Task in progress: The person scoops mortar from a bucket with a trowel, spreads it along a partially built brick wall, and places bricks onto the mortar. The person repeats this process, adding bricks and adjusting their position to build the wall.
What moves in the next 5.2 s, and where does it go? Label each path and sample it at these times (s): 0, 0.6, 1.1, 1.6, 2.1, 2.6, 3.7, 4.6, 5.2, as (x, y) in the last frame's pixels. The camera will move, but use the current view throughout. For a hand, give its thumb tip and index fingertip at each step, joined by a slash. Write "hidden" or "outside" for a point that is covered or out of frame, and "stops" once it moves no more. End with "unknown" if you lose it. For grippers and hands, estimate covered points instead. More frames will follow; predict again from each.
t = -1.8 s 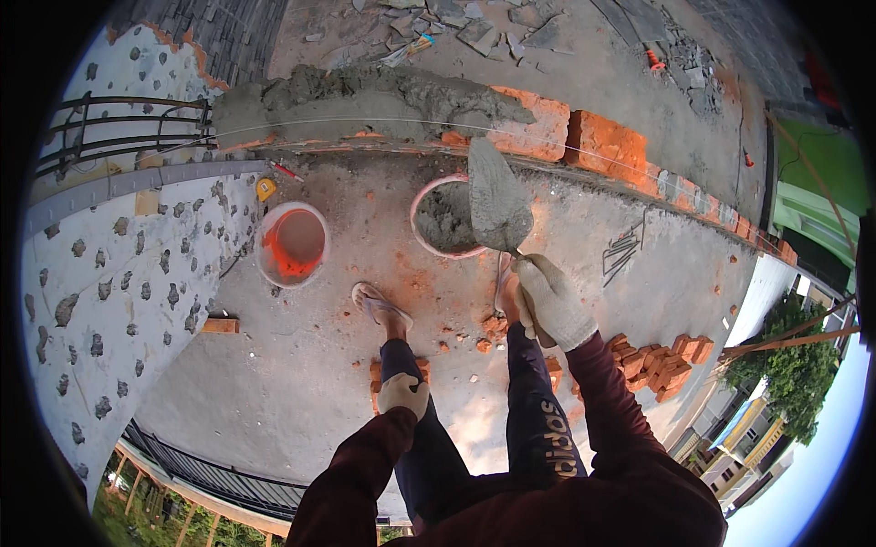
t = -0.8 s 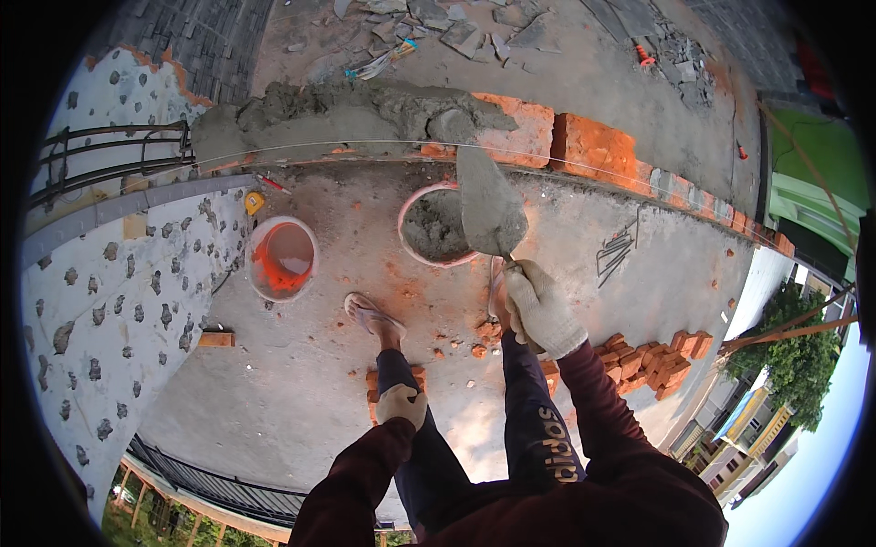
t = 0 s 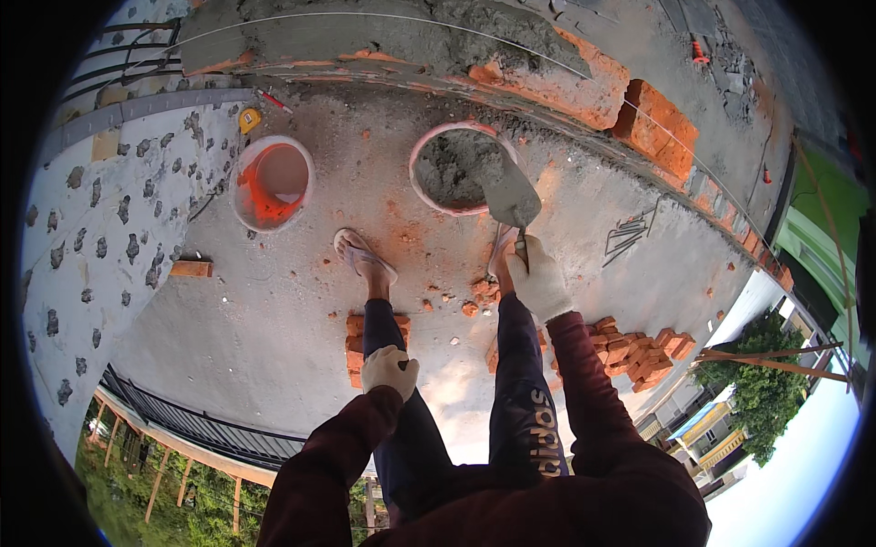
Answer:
steel trowel with wooden handle: (511, 194) (498, 163) (488, 167) (479, 163) (489, 165) (500, 143) hidden (484, 178) (484, 178)
red clay brick: hidden (360, 349) (360, 349) (360, 349) (374, 360) (368, 352) (457, 310) (235, 6) (221, 17)
left hand: (414, 363)/(407, 362) (429, 366)/(421, 363) (431, 362)/(423, 358) (432, 361)/(423, 354) (401, 358)/(379, 381) (391, 335)/(369, 369) (501, 405)/(445, 239) (450, 306)/(413, 273) (440, 297)/(406, 265)
right hand: (514, 252)/(523, 235) (496, 202)/(504, 180) (503, 204)/(507, 190) (507, 192)/(505, 175) (543, 187)/(543, 169) (554, 177)/(554, 160) (516, 407)/(501, 223) (270, 38)/outside (255, 49)/outside

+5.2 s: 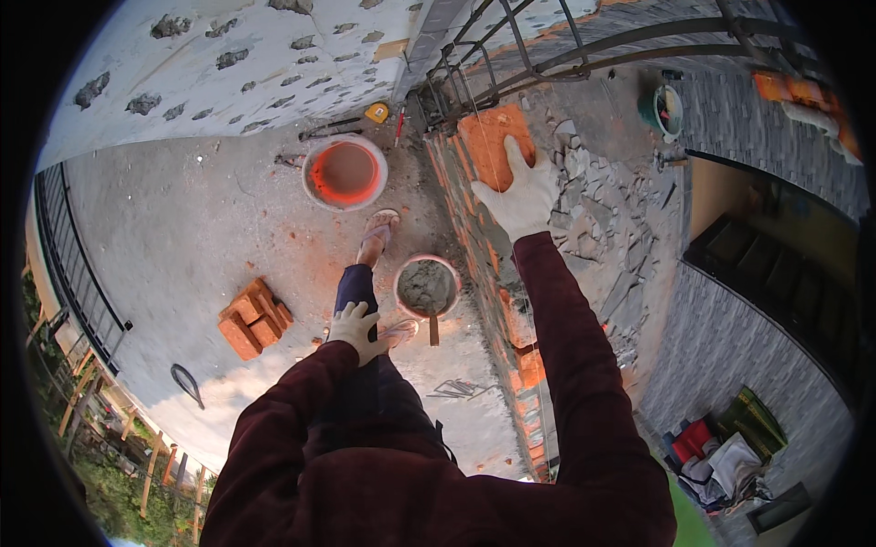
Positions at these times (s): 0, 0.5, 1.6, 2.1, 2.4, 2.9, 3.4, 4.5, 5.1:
steel trowel with wooden handle: (430, 298) (430, 298) (430, 298) (430, 298) (430, 298) (430, 298) (430, 298) (527, 326) (564, 173)
red clay brick: (498, 146) (498, 156) (490, 145) (498, 154) (491, 152) (482, 156) (499, 157) (498, 158) (484, 150)
left hand: (386, 348)/(377, 314) (395, 348)/(383, 318) (485, 161)/(446, 117) (483, 141)/(465, 109) (475, 137)/(460, 111) (470, 135)/(453, 109) (440, 164)/(404, 133) (506, 182)/(464, 141) (489, 191)/(447, 138)
right hand: (479, 186)/(513, 139) (481, 184)/(516, 137) (477, 188)/(510, 135) (504, 163)/(527, 124) (496, 146)/(506, 115) (494, 143)/(505, 110) (477, 312)/(476, 303) (506, 413)/(516, 395) (538, 253)/(558, 239)

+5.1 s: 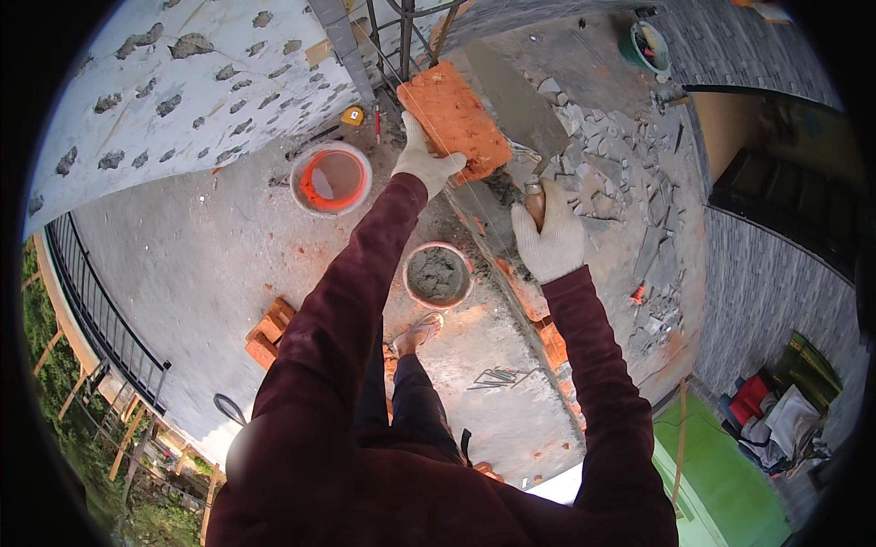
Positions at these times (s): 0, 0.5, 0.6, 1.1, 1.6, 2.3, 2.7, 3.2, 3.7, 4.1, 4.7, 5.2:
steel trowel with wooden handle: (520, 112) (511, 95) (481, 119) (500, 104) (494, 102) (519, 247) (470, 305) (464, 258) (449, 272) (457, 275) (432, 275) (464, 325)
red clay brick: (453, 120) (454, 121) (460, 119) (458, 124) (457, 125) (467, 135) stops
left hand: (458, 156)/(408, 116) (462, 154)/(410, 111) (468, 152)/(417, 110) (466, 156)/(414, 112) (461, 160)/(401, 109) (405, 223)/(362, 185) (402, 400)/(373, 369) (389, 410)/(381, 398) (375, 407)/(368, 393) stops
right hand: (515, 205)/(535, 186) (502, 196)/(520, 172) (505, 198)/(520, 174) (504, 201)/(516, 180) (509, 197)/(519, 176) (523, 357)/(536, 336) (484, 336)/(489, 328) (467, 283)/(473, 267) (451, 298)/(460, 298) (456, 299)/(465, 291) (419, 307)/(424, 299) (464, 375)/(464, 357)

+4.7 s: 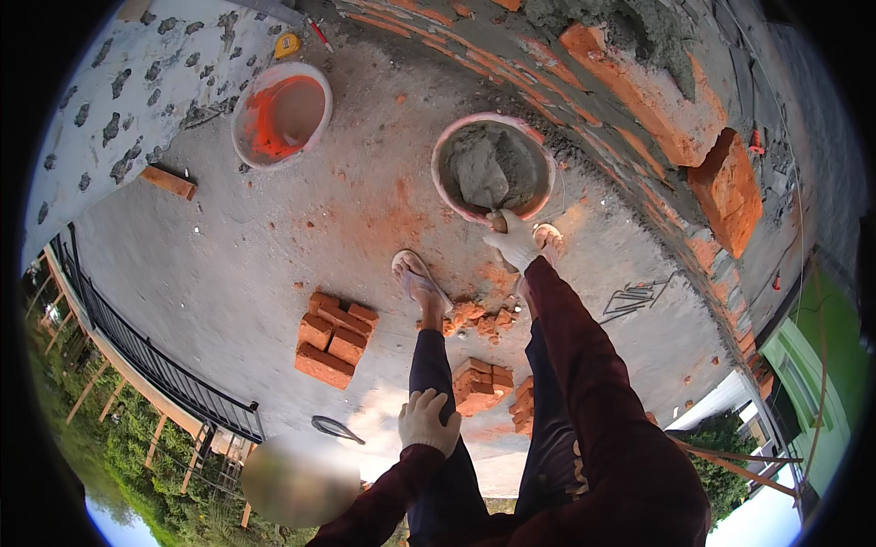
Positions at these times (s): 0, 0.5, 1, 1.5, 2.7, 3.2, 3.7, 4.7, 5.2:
steel trowel with wooden handle: (485, 182) (556, 233) (727, 109) (654, 142) (513, 185) stops
red clay brick: (323, 366) (323, 366) (323, 366) (323, 366) (323, 366) (327, 359) (332, 340) outside outside
left hand: (455, 414)/(444, 398) (456, 405)/(444, 388) (460, 400)/(450, 386) (454, 400)/(445, 388) (397, 368)/(364, 369) (340, 354)/(312, 372) (336, 371)/(345, 322) (494, 47)/(429, 56) outside
right hand: (484, 236)/(488, 222) (584, 328)/(575, 292) (702, 207)/(719, 176) (621, 237)/(611, 214) (554, 221)/(556, 193) (566, 213)/(573, 178) (347, 396)/(337, 307) outside outside

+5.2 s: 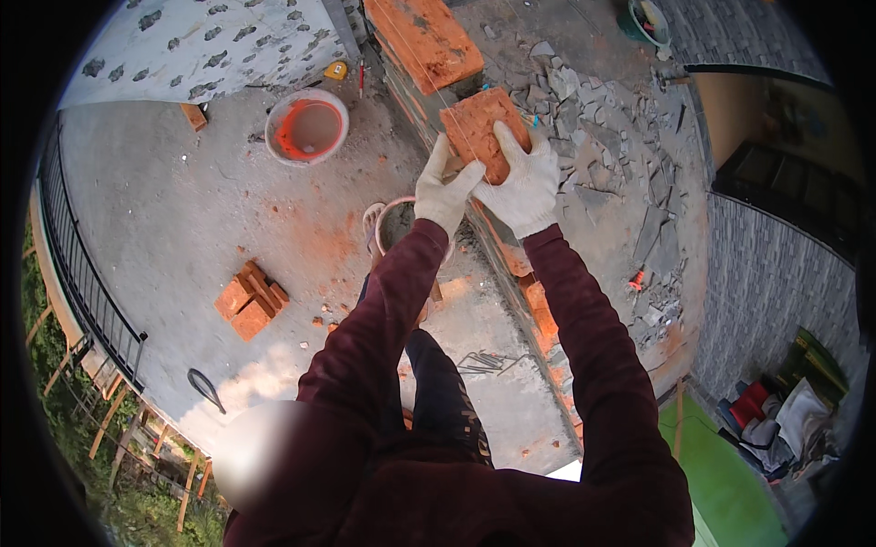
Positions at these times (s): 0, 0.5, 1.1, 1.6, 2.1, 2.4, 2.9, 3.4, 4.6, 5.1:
steel trowel with wooden handle: (434, 286) (434, 286) (434, 286) (434, 286) (434, 286) (434, 286) (418, 243) (441, 253) (567, 172) (512, 134)
red clay brick: (490, 134) (483, 147) (490, 153) stops
left hand: (479, 166)/(444, 139) (478, 165)/(448, 141) (481, 165)/(441, 132) (467, 146)/(429, 125) (468, 150)/(438, 129) (453, 154)/(419, 137) (378, 385)/(363, 361) (405, 335)/(395, 299) (452, 218)/(467, 171) (453, 222)/(466, 179)
right hand: (475, 178)/(502, 126) (481, 178)/(502, 126) (500, 174)/(504, 121) (495, 145)/(495, 104) (490, 147)/(486, 109) (520, 134)/(521, 100) (418, 286)/(436, 274) (439, 304)/(449, 296) (591, 187)/(569, 207) (529, 124)/(528, 148)

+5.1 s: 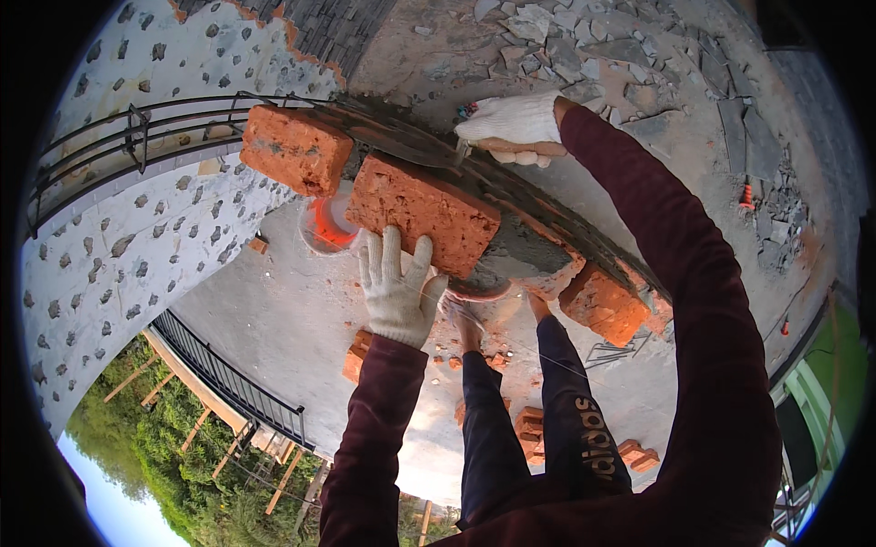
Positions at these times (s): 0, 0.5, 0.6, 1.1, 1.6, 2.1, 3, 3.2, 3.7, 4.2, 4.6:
steel trowel with wooden handle: (445, 159) (560, 230) (568, 245) (368, 113) (561, 250) (507, 339) (486, 280) (488, 263) (500, 258) (481, 272) (474, 277)
red clay brick: (423, 213) (421, 215) (422, 215) (424, 211) (425, 211) (445, 232) (445, 232) (445, 232) (445, 232) (445, 232) hidden
left hand: (443, 280)/(423, 240) (446, 282)/(423, 238) (448, 283)/(425, 237) (456, 278)/(435, 230) (450, 260)/(433, 219) (491, 422)/(487, 407) (525, 373)/(530, 362) (520, 371)/(526, 359) (510, 372)/(517, 360) (517, 370)/(524, 361) (509, 368)/(513, 359)
right hand: (459, 132)/(482, 154) (598, 219)/(612, 242) (601, 223)/(613, 246) (378, 82)/(406, 100) (642, 259)/(647, 264) (541, 365)/(553, 352) (506, 285)/(524, 276) (514, 264)/(525, 254) (524, 281)/(529, 270) (498, 299)/(504, 291) (507, 311)/(506, 301)

